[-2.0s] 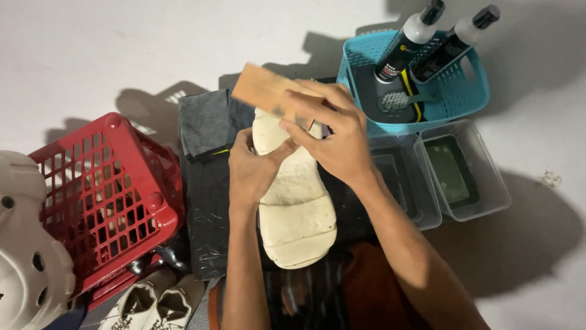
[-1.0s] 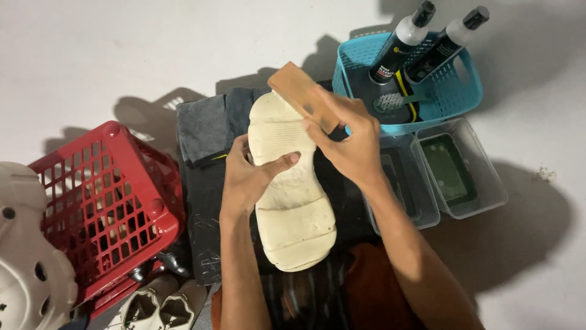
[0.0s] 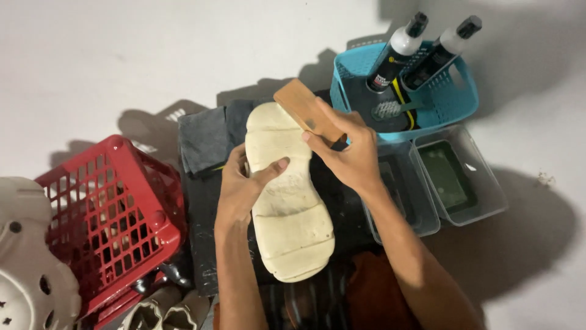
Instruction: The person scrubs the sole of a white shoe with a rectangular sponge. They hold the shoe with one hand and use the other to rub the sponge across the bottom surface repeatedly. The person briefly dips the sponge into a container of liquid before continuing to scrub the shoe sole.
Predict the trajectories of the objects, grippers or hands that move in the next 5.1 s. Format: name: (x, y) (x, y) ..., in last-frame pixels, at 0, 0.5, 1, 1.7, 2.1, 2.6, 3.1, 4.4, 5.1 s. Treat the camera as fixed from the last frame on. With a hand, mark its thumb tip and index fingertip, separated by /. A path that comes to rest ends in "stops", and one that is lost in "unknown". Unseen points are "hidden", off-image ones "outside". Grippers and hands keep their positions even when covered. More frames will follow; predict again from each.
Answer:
white clog shoe: (288, 192) (288, 191) (285, 187) (287, 186) (286, 188) (281, 182) (277, 176) (287, 176) (287, 175)
rectangular wooden scrub brush: (309, 112) (308, 110) (297, 115) (305, 127) (300, 129) (306, 117) (289, 141) (306, 132) (309, 130)
left hand: (292, 165)/(261, 146) (294, 165)/(263, 146) (286, 166)/(257, 141) (290, 168)/(267, 134) (288, 169)/(265, 134) (282, 162)/(255, 130) (274, 156)/(244, 125) (274, 165)/(246, 131) (271, 165)/(248, 127)
right hand: (308, 135)/(319, 98) (306, 133)/(319, 99) (303, 143)/(302, 112) (312, 149)/(305, 120) (314, 147)/(301, 121) (309, 144)/(311, 112) (292, 168)/(291, 142) (300, 154)/(308, 124) (308, 149)/(310, 115)

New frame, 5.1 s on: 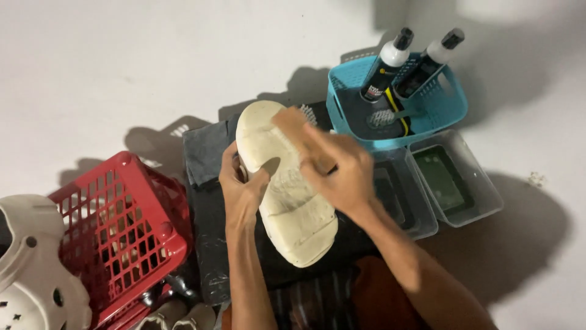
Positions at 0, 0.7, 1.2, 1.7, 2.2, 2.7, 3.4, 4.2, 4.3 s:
rectangular wooden scrub brush: (304, 140) (308, 139) (297, 146) (325, 126) (323, 126) (318, 126) (283, 151) (314, 139) (314, 140)
right hand: (304, 159)/(304, 127) (302, 157)/(310, 129) (295, 162)/(301, 134) (320, 137)/(328, 103) (321, 134)/(319, 103) (319, 140)/(318, 108) (287, 166)/(289, 129) (306, 158)/(318, 125) (308, 158)/(320, 123)

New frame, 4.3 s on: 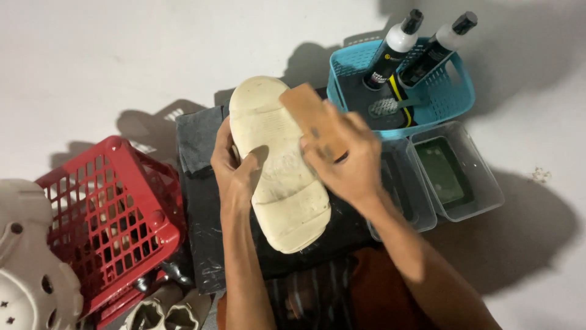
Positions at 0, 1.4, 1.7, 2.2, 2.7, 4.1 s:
rectangular wooden scrub brush: (314, 124) (298, 129) (314, 107) (297, 109) (293, 118) (298, 171)
left hand: (261, 160)/(240, 112) (269, 160)/(243, 109) (274, 161)/(245, 108) (268, 160)/(243, 110) (268, 157)/(246, 115) (246, 127)/(237, 119)
right hand: (307, 143)/(321, 106) (288, 157)/(306, 117) (301, 133)/(324, 90) (298, 134)/(304, 103) (293, 141)/(298, 111) (313, 187)/(293, 151)

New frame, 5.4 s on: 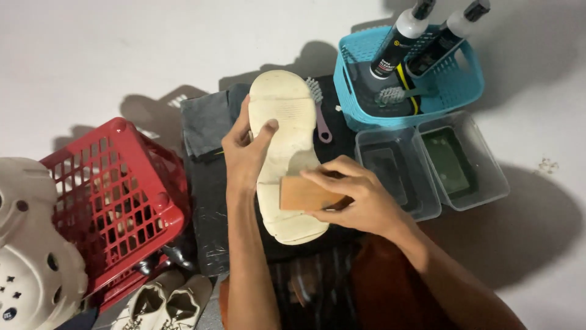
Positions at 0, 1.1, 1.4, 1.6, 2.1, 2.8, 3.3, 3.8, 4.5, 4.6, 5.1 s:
rectangular wooden scrub brush: (312, 193) (320, 215) (340, 207) (343, 200) (332, 156) (324, 155) (321, 160) (308, 179) (300, 209) (309, 217) (306, 196)
left hand: (279, 120)/(253, 94) (302, 146)/(271, 116) (301, 146)/(272, 118) (299, 147)/(272, 117) (291, 148)/(265, 109) (291, 137)/(258, 104) (292, 140)/(258, 105) (291, 138)/(257, 108) (291, 129)/(256, 112) (295, 125)/(258, 107) (292, 130)/(255, 112)
right hand: (311, 212)/(302, 177) (322, 235)/(320, 203) (335, 228)/(333, 190) (337, 220)/(338, 183) (322, 175)/(331, 136) (314, 179)/(325, 149) (311, 184)/(321, 157) (303, 203)/(306, 168) (302, 222)/(289, 191) (312, 231)/(295, 199) (305, 216)/(295, 178)

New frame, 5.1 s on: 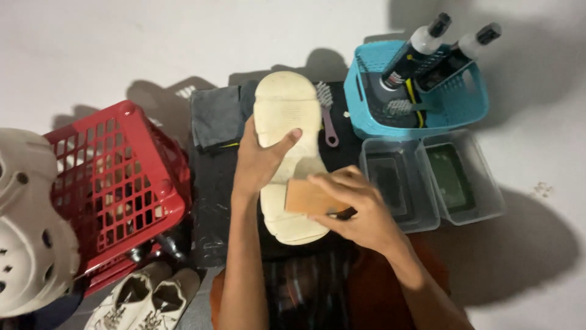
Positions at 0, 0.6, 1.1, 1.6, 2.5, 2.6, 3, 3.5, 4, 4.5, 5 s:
rectangular wooden scrub brush: (317, 197) (311, 214) (301, 209) (307, 230) (298, 244) (302, 235) (313, 216) (324, 234) (340, 200) (345, 218) (356, 207)
left hand: (308, 130)/(270, 109) (308, 131)/(272, 120) (307, 129)/(273, 121) (305, 128)/(271, 120) (298, 133)/(279, 120) (299, 134)/(280, 120) (298, 137)/(282, 119) (298, 136)/(280, 121) (299, 136)/(280, 120) (314, 133)/(276, 119) (314, 136)/(279, 120)
right hand: (313, 216)/(308, 178) (315, 228)/(300, 198) (301, 222)/(298, 196) (315, 238)/(295, 214) (314, 251)/(284, 235) (315, 243)/(293, 226) (327, 225)/(303, 204) (334, 248)/(312, 228) (343, 222)/(329, 182) (352, 233)/(330, 201) (355, 230)/(343, 190)

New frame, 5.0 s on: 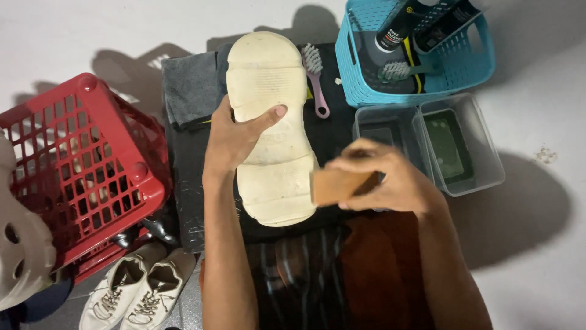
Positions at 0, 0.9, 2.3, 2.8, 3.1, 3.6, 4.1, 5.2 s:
white clog shoe: (272, 129) (276, 131) (282, 131) (280, 132) (279, 136) stops
rectangular wooden scrub brush: (344, 185) (333, 148) (461, 133) (417, 123) (294, 54) (296, 74) (307, 67) (303, 86)
left hand: (297, 108)/(259, 92) (298, 113)/(257, 91) (275, 120)/(257, 96) (285, 122)/(252, 95) (290, 112)/(253, 92) (288, 121)/(248, 97) (292, 122)/(242, 71) (283, 120)/(248, 73)
right hand: (344, 209)/(331, 167) (323, 170)/(332, 124) (453, 142)/(476, 129) (409, 136)/(427, 98) (290, 81)/(296, 78) (295, 108)/(298, 54) (300, 96)/(317, 38) (291, 113)/(307, 70)

